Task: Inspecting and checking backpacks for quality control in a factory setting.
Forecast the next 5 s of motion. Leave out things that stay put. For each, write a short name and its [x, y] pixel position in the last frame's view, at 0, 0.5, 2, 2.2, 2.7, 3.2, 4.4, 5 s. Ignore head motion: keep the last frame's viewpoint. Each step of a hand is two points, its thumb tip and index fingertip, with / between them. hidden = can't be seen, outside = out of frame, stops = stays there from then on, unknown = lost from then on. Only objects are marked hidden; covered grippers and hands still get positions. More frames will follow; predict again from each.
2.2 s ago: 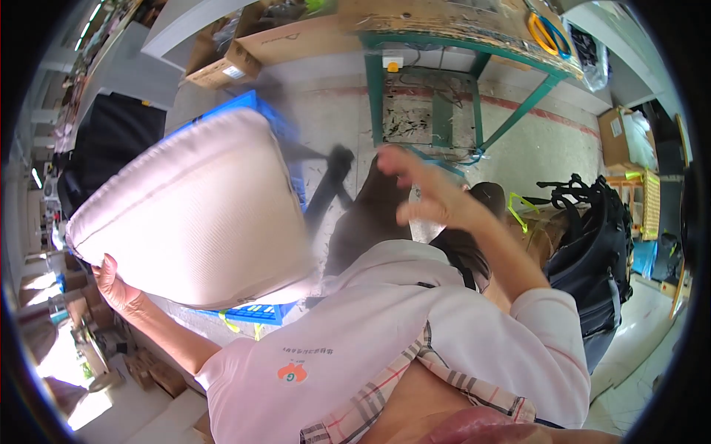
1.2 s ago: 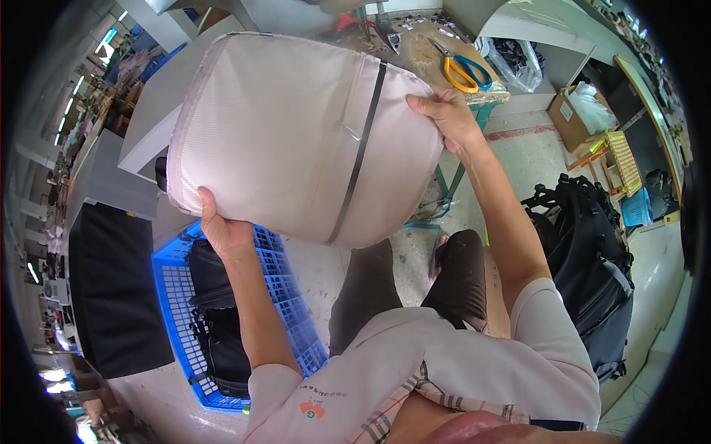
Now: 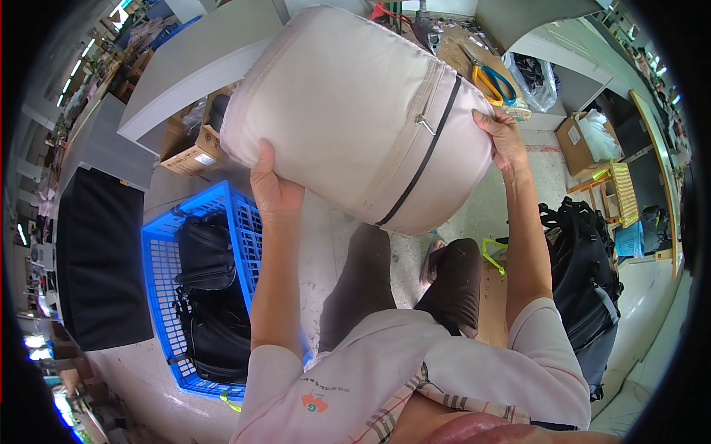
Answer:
black backpack panel with pale lining: [355, 120] [363, 119] [575, 326] [569, 340] [567, 342] [551, 363] [302, 93] [319, 99]
left hand: [262, 142]/[273, 129] [269, 142]/[282, 128] [273, 243]/[278, 236] [354, 251]/[351, 232] [369, 254]/[367, 232] [517, 381]/[601, 278] [304, 34]/[320, 23] [324, 41]/[342, 26]
right hand: [475, 115]/[471, 105] [481, 113]/[477, 105] [602, 346]/[605, 348] [574, 390]/[568, 407] [573, 401]/[566, 412] [567, 442]/[579, 432] [413, 89]/[407, 89] [428, 98]/[421, 99]

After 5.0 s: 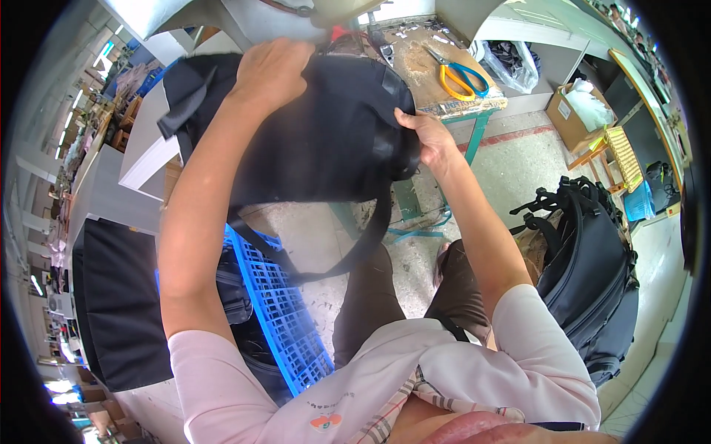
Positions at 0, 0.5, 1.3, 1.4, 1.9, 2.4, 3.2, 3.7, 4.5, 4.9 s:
black backpack panel with pale lining: [294, 128] [294, 182] [341, 162] [341, 169] [295, 247] [353, 266] [354, 174] [362, 152] [371, 191] [260, 284]
left hand: [281, 76]/[296, 56] [238, 220]/[230, 203] [273, 181]/[267, 172] [273, 189]/[267, 180] [268, 288]/[269, 278] [231, 256]/[224, 236] [256, 119]/[251, 120] [267, 100]/[260, 104] [311, 171]/[269, 110] [206, 303]/[195, 260]
right hand: [394, 108]/[389, 109] [379, 211]/[365, 195] [410, 159]/[414, 164] [413, 171]/[416, 173] [322, 346]/[284, 305] [421, 275]/[372, 207] [439, 146]/[435, 152] [436, 121]/[437, 124] [432, 201]/[433, 188] [318, 195]/[323, 154]

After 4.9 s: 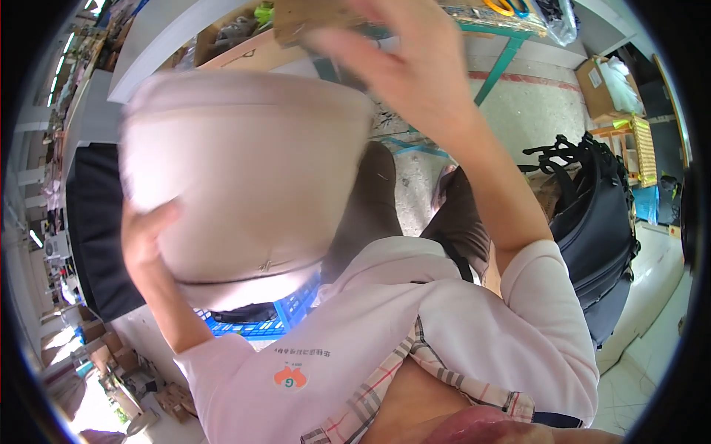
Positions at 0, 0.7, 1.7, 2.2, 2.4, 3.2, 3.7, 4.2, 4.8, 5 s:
black backpack panel with pale lining: [244, 186] [280, 55] [339, 28] [359, 41] [318, 86] [172, 215] hidden hidden hidden hidden
black backpack panel with pale lining: [589, 222] [589, 222] [589, 222] [589, 222] [589, 222] [589, 222] [589, 222] [586, 238] [579, 216] [382, 239]
left hand: [177, 209]/[170, 161] [190, 142]/[189, 113] [263, 81]/[263, 63] [285, 90]/[289, 76] [261, 134]/[293, 126] [157, 264]/[153, 259] [323, 193]/[321, 183] [379, 177]/[377, 163] [533, 287]/[586, 217] [422, 312]/[474, 261]
right hand: [320, 67]/[333, 17] [444, 44]/[441, 48] [466, 18]/[463, 19] [488, 39]/[487, 43] [418, 98]/[425, 83] [396, 169]/[389, 155] [599, 305]/[604, 305] [578, 280]/[590, 296] [561, 316]/[577, 301] [489, 318]/[491, 305]

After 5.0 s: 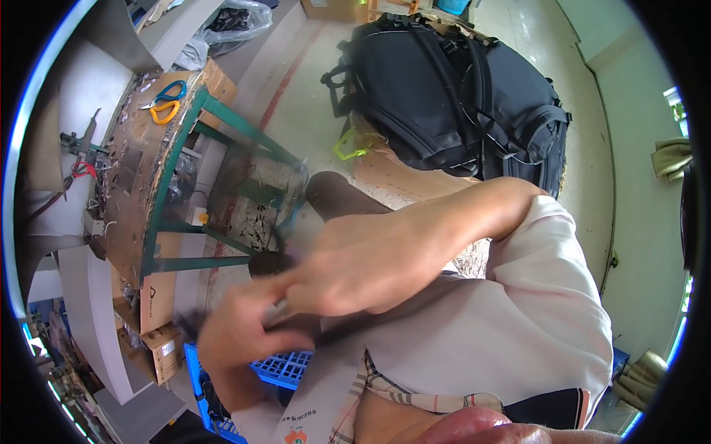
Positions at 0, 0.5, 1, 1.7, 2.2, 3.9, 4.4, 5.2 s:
black backpack panel with pale lining: [283, 316] [194, 271] [154, 267] [173, 251] [181, 269] [175, 276] [174, 232] [177, 221]
left hand: [310, 343]/[295, 276] [143, 330]/[137, 325] [95, 289]/[86, 283] [112, 275]/[103, 266] [159, 336]/[151, 328] [138, 357]/[137, 349] [128, 310]/[124, 305] [136, 296]/[132, 291]
right hand: [350, 292]/[332, 287] [189, 214]/[177, 201] [136, 199]/[140, 194] [137, 198]/[137, 190] [178, 249]/[170, 235] [193, 261]/[174, 261] [170, 184]/[167, 180] [190, 170]/[184, 165]

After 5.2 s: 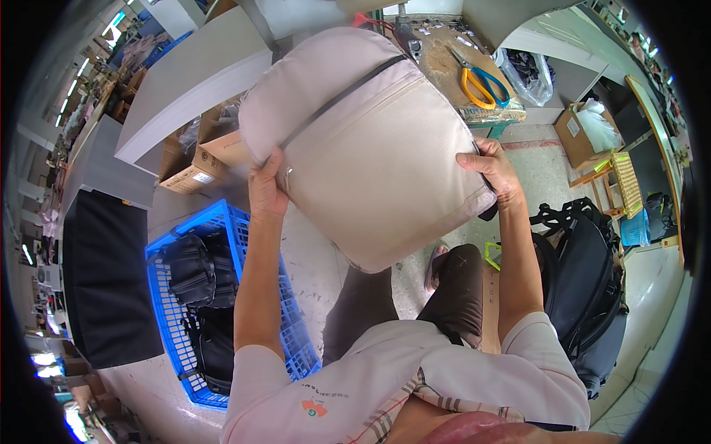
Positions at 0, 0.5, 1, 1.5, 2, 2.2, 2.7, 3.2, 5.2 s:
black backpack panel with pale lining: [367, 147] [372, 160] [255, 269] [278, 205] [331, 151] [337, 146] [353, 146] [369, 146] hidden
left hand: [277, 149]/[274, 138] [294, 177]/[269, 154] [207, 295]/[199, 264] [196, 268]/[201, 235] [259, 190]/[257, 166] [267, 184]/[265, 162] [290, 188]/[285, 163] [312, 193]/[304, 166] [244, 292]/[244, 285]
right hand: [458, 161]/[453, 147] [466, 197]/[457, 181] [355, 185]/[368, 132] [395, 243]/[393, 228] [422, 114]/[422, 101] [423, 100]/[423, 90] [442, 105]/[441, 95] [460, 115]/[457, 100] [588, 324]/[596, 321]

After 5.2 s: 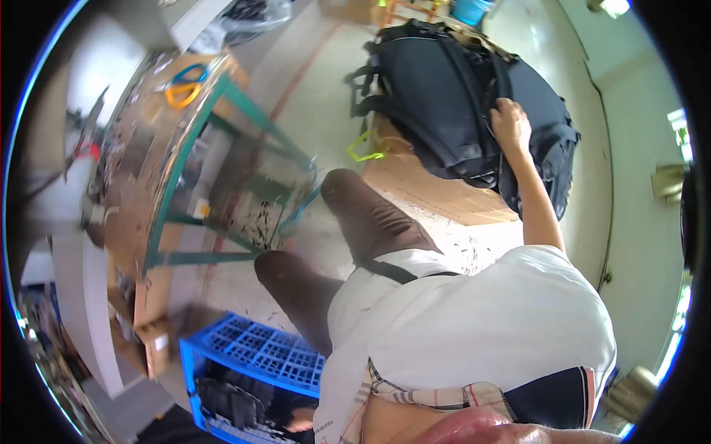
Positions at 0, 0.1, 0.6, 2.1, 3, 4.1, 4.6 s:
black backpack panel with pale lining: [433, 102] [433, 102] [433, 102] [203, 277] [125, 245] [162, 238] [188, 313]
left hand: [253, 376]/[250, 371] [246, 352]/[239, 350] [284, 272]/[268, 264] [159, 287]/[151, 277] [98, 204]/[85, 197] [138, 289]/[141, 281] [175, 362]/[164, 349]
right hand: [494, 111]/[499, 101] [539, 125]/[549, 127] [445, 180]/[450, 143] [230, 207]/[211, 205] [155, 159]/[159, 159] [178, 184]/[177, 181] [203, 235]/[192, 202]

